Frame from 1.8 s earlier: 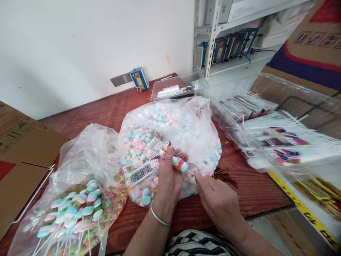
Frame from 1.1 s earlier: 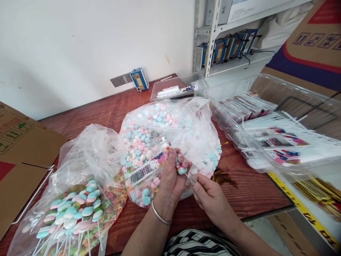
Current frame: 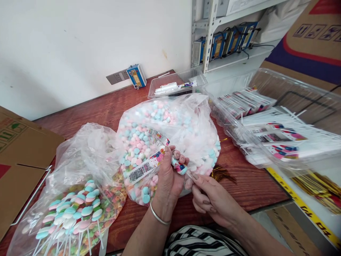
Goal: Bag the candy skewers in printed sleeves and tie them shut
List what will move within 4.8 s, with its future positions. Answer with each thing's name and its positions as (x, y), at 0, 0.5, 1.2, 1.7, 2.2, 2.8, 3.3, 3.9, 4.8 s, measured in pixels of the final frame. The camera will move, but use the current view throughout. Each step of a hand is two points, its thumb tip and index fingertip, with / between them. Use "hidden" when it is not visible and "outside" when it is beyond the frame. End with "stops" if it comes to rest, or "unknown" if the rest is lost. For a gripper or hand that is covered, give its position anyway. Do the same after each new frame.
candy skewer in printed sleeve: (177, 164) (178, 162) (175, 167) (177, 162) (177, 161) (179, 157) (176, 160) (180, 150) (193, 150)
left hand: (168, 147)/(174, 148) (174, 147)/(175, 150) (166, 147)/(175, 146) (180, 148)/(177, 142) (176, 152)/(173, 144) (183, 150)/(185, 148) (169, 146)/(175, 143) (190, 159)/(186, 151) (198, 166)/(195, 155)
right hand: (191, 175)/(189, 188) (192, 177)/(188, 176) (191, 182)/(192, 192) (191, 179)/(189, 179) (194, 179)/(193, 183) (193, 178)/(190, 178) (193, 180)/(195, 191) (193, 178)/(191, 187) (199, 169)/(195, 166)

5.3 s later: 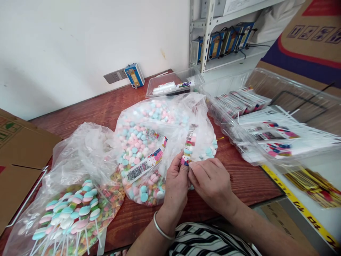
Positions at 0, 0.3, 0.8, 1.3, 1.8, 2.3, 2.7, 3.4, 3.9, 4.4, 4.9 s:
candy skewer in printed sleeve: (189, 149) (182, 147) (178, 148) (190, 149) (190, 150) (189, 147) (194, 149) (196, 150) (196, 150) (196, 152) (180, 162)
left hand: (190, 160)/(186, 151) (184, 157)/(187, 154) (188, 160)/(186, 156) (190, 161)/(189, 153) (189, 161)/(185, 156) (192, 164)/(185, 149) (192, 167)/(188, 152) (194, 163)/(192, 155) (187, 166)/(187, 150) (181, 156)/(190, 150) (175, 150)/(177, 144)
right hand: (190, 169)/(188, 171) (188, 172)/(188, 169) (189, 174)/(189, 179) (195, 165)/(195, 162) (190, 168)/(191, 174) (197, 163)/(197, 166) (196, 163)/(194, 160) (197, 165)/(195, 166) (193, 170)/(191, 174) (201, 167)/(199, 170) (192, 175)/(193, 183)

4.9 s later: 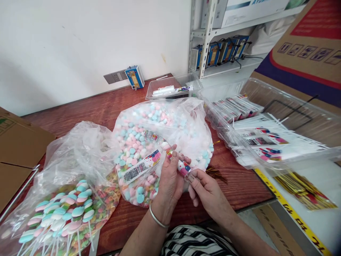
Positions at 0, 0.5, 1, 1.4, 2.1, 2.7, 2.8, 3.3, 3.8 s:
candy skewer in printed sleeve: (178, 163) (173, 168) (174, 167) (179, 155) (181, 157) (178, 160) (180, 157) (169, 160) (181, 176)
left hand: (174, 151)/(175, 146) (169, 148)/(169, 146) (165, 147)/(171, 148) (183, 157)/(185, 152) (189, 165)/(193, 159) (192, 168)/(192, 162) (191, 171)/(196, 169) (181, 176)/(180, 176) (180, 184)/(180, 189)
right hand: (189, 177)/(190, 184) (188, 189)/(177, 178) (188, 192)/(180, 173) (189, 185)/(183, 168) (194, 178)/(187, 182) (194, 169)/(193, 179) (196, 169)/(195, 181) (195, 193)/(197, 201) (229, 184)/(227, 185)

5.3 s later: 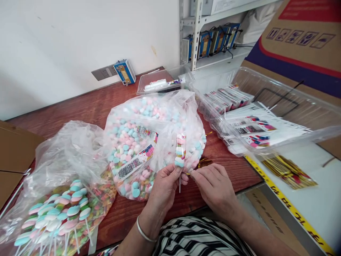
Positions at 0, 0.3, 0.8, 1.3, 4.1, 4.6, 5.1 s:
candy skewer in printed sleeve: (180, 155) (185, 153) (191, 153) (185, 150) hidden hidden hidden
gold twist tie: (191, 173) (187, 164) (181, 158) (182, 161) hidden hidden hidden
clear printed sleeve: hidden hidden hidden hidden (130, 165) (135, 164) (146, 162)
left hand: (183, 166)/(186, 170) (176, 163)/(181, 168) (179, 166)/(181, 157) (182, 159)/(181, 161) unknown
right hand: (197, 177)/(190, 175) (198, 174)/(196, 177) (186, 165)/(188, 173) (183, 161)/(186, 168) (147, 156)/(145, 155) (146, 150)/(148, 153) (150, 157)/(151, 165)

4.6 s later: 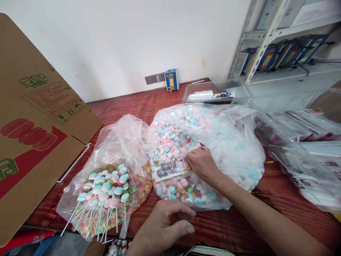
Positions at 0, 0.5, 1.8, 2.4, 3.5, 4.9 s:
clear printed sleeve: (174, 168) (199, 172) (220, 178) (213, 178) (206, 179) (213, 182)
left hand: (193, 227)/(195, 218) (184, 165)/(195, 155) (217, 173)/(214, 175) (204, 168)/(202, 175) (203, 168)/(197, 171) (208, 174)/(206, 177)
right hand: (188, 158)/(188, 161) (210, 170)/(207, 179) (231, 181)/(235, 193) (246, 185)/(237, 192) (225, 194)/(220, 193) (228, 200)/(228, 183)

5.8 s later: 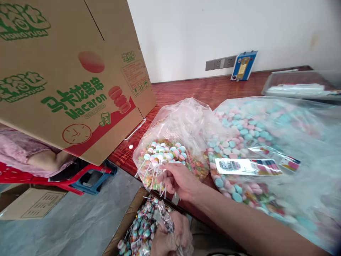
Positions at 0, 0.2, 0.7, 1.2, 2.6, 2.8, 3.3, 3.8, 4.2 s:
clear printed sleeve: (166, 219) (162, 212) (163, 207) (155, 201) (306, 195) (297, 184) (288, 182) stops
pastel candy skewer: hidden hidden (157, 159) (172, 163) outside outside (338, 234) (334, 226) (329, 222)
left hand: (177, 239)/(174, 239) (171, 230)/(170, 230) (171, 227)/(171, 228) (160, 208)/(162, 217) (316, 189)/(300, 186) (309, 178)/(302, 179) (290, 170)/(297, 179) (291, 171)/(300, 177) (293, 172)/(302, 178)
right hand: (162, 164)/(163, 172) (159, 160)/(161, 166) (163, 160)/(159, 167) (174, 171)/(176, 177) outside outside outside outside outside

